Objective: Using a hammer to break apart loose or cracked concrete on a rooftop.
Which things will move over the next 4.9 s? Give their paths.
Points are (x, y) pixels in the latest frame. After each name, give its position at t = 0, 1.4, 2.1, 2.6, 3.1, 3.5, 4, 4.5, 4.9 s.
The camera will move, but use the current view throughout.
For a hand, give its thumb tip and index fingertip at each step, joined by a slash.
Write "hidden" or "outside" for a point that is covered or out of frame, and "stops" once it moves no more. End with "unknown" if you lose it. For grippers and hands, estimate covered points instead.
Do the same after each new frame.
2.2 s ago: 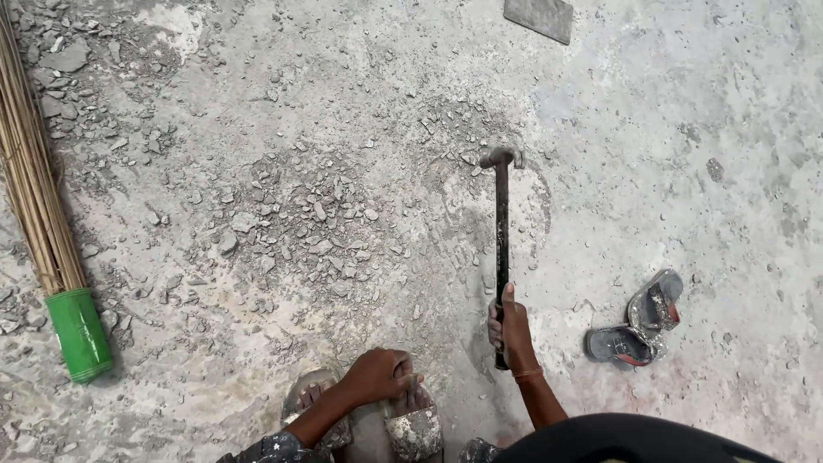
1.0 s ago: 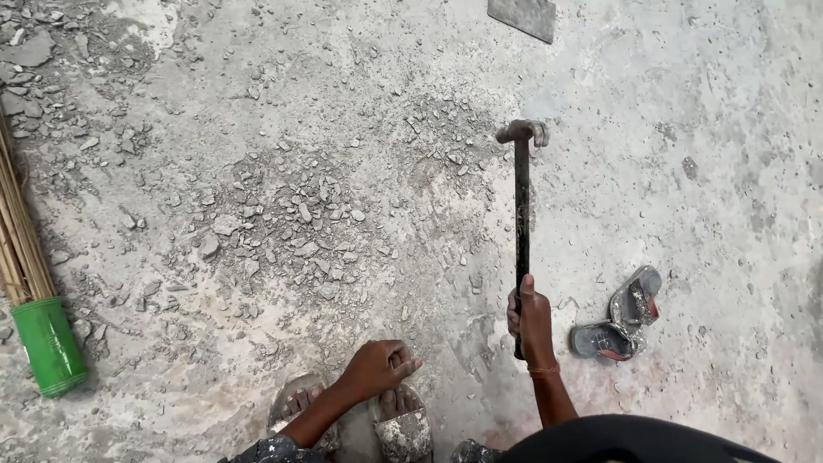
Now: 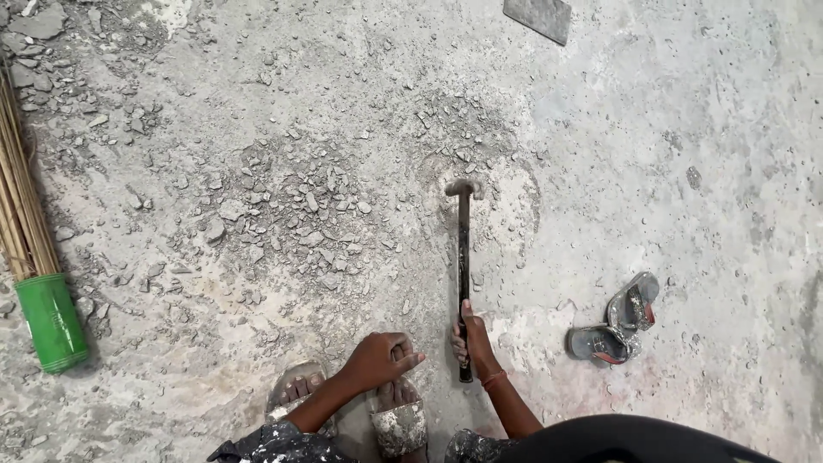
claw hammer with black handle: (464, 266) (622, 235) (733, 284) (732, 251) (641, 176) (481, 236) (434, 260) (455, 217) (654, 164)
small metal chisel: (399, 351) (410, 364) (420, 369) hidden hidden hidden hidden hidden hidden
left hand: (422, 362)/(403, 365) (431, 371)/(414, 377) (439, 384)/(419, 382) (434, 411)/(416, 401) (434, 410)/(415, 400) (430, 426)/(411, 416) (432, 422)/(417, 415) (423, 412)/(412, 408) (416, 413)/(407, 408)
right hand: (494, 297)/(478, 322) (577, 305)/(546, 332) (591, 314)/(541, 315) (631, 302)/(575, 302) (583, 262)/(549, 288) (495, 273)/(483, 309) (455, 294)/(454, 328) (457, 274)/(449, 298) (582, 244)/(539, 261)

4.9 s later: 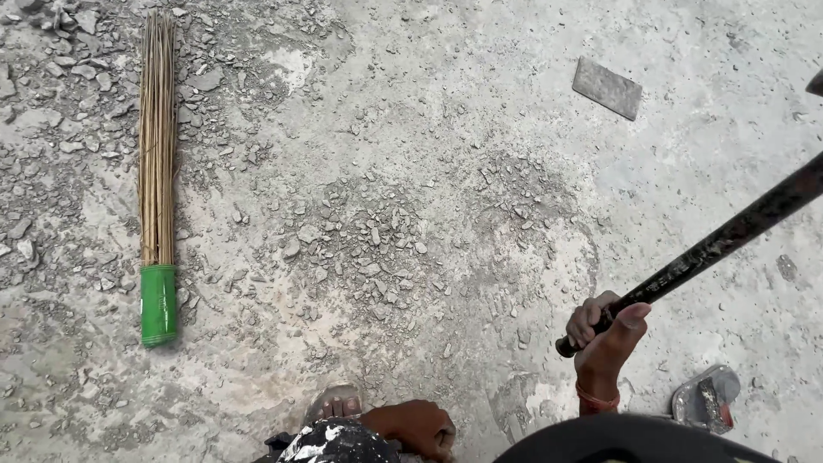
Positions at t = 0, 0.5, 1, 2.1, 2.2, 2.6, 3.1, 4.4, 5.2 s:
claw hammer with black handle: (720, 242) (580, 229) (488, 242) (449, 262) (455, 258) (399, 268) (416, 178) (400, 104) (253, 178)
small metal chisel: hidden hidden hidden hidden hidden (523, 335) (496, 335) (444, 358) (447, 357)
left hand: (444, 460)/(436, 454) (445, 424)/(427, 420) (451, 430)/(434, 427) (419, 347)/(414, 352) (412, 331)/(416, 329) (379, 319)/(360, 346) (389, 261)/(388, 286) (389, 208)/(388, 247) (366, 250)/(380, 254)
right hand: (637, 311)/(591, 323) (566, 306)/(532, 333) (507, 294)/(491, 329) (461, 311)/(451, 346) (462, 309)/(443, 339) (519, 313)/(493, 331) (492, 317)/(470, 337) (434, 349)/(431, 370) (435, 346)/(429, 367)

